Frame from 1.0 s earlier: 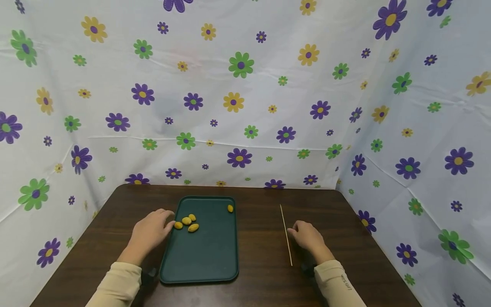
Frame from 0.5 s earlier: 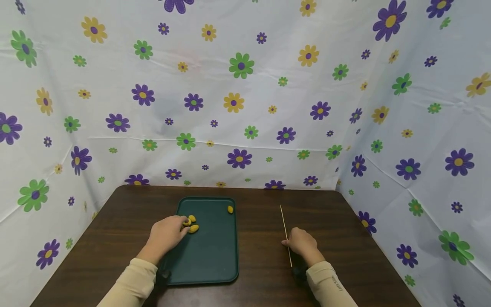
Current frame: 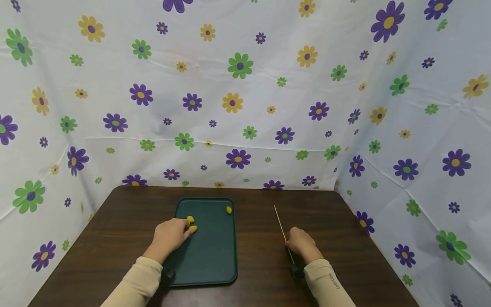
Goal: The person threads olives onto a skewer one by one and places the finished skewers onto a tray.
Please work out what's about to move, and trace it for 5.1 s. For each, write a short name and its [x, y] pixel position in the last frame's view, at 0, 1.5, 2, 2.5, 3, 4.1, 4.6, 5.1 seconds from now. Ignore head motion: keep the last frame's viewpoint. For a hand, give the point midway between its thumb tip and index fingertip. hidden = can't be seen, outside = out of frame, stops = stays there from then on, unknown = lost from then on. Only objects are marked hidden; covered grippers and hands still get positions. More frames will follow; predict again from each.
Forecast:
thin wooden skewer: [285, 235] [277, 219] [274, 219] [270, 217] [265, 216] [255, 218] [251, 218] [247, 219]
yellow-green olive: [193, 229] [193, 229] [193, 224] [193, 222] [195, 220] [200, 221] stops
left hand: [188, 234] [191, 234] [191, 228] [191, 226] [193, 225] [198, 225] [200, 225] [203, 225]
right hand: [289, 248] [291, 234] [292, 225] [291, 222] [287, 220] [276, 220] [272, 219] [268, 220]

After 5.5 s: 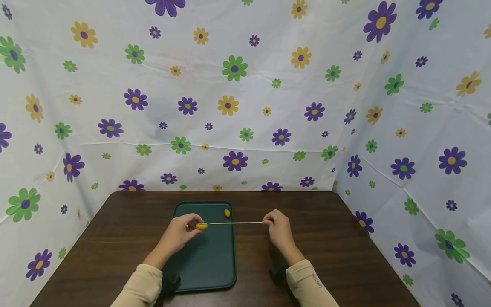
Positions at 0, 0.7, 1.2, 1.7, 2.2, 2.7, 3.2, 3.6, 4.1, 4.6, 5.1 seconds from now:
thin wooden skewer: [242, 223] [239, 225] [239, 225] [237, 227] [236, 228] [235, 230] [232, 228] [232, 228] [231, 229] [229, 230] [228, 231]
left hand: [200, 230] [203, 232] [204, 232] [206, 233] [207, 234] stops
right hand: [263, 224] [261, 227] [262, 226] [260, 228] [258, 229] [258, 230] [255, 229] [257, 228] [256, 230] stops

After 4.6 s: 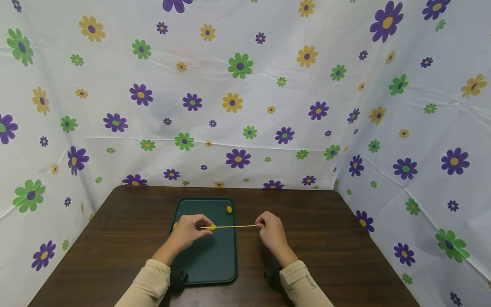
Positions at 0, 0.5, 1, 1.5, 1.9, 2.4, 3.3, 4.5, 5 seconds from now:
thin wooden skewer: [232, 227] [230, 227] [229, 227] [228, 228] [226, 228] [224, 228] [223, 230] stops
right hand: [257, 228] [256, 228] [254, 228] [253, 228] [252, 229] [251, 229] [250, 230] stops

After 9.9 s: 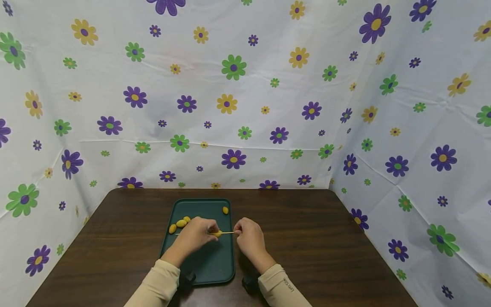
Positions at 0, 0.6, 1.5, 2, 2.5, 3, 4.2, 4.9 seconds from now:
thin wooden skewer: [209, 233] [208, 233] [219, 229] stops
yellow-green olive: [217, 233] [219, 233] [227, 230] stops
yellow-green olive: [173, 229] [173, 229] hidden hidden [173, 228] [175, 225] [188, 226] [190, 228]
left hand: [217, 240] [218, 240] [187, 223] [171, 229] [171, 233] [173, 230] [187, 229] [190, 233]
right hand: [236, 235] [234, 235] [244, 232] stops

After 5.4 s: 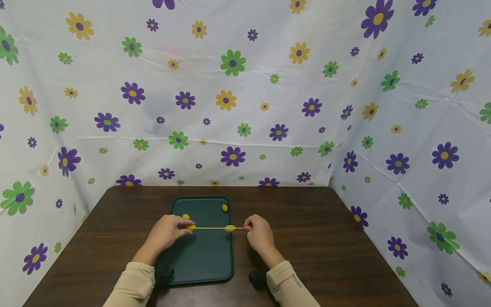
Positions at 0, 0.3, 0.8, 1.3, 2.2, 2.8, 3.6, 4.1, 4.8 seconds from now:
thin wooden skewer: [221, 228] [221, 228] [220, 229] [218, 229] [215, 230] [215, 231] stops
yellow-green olive: [191, 228] [192, 228] [192, 228] [194, 228] [197, 230] [198, 230] [201, 231] stops
left hand: [190, 231] [191, 232] [191, 232] [194, 232] [197, 233] [198, 234] [200, 234] [202, 235] [205, 236]

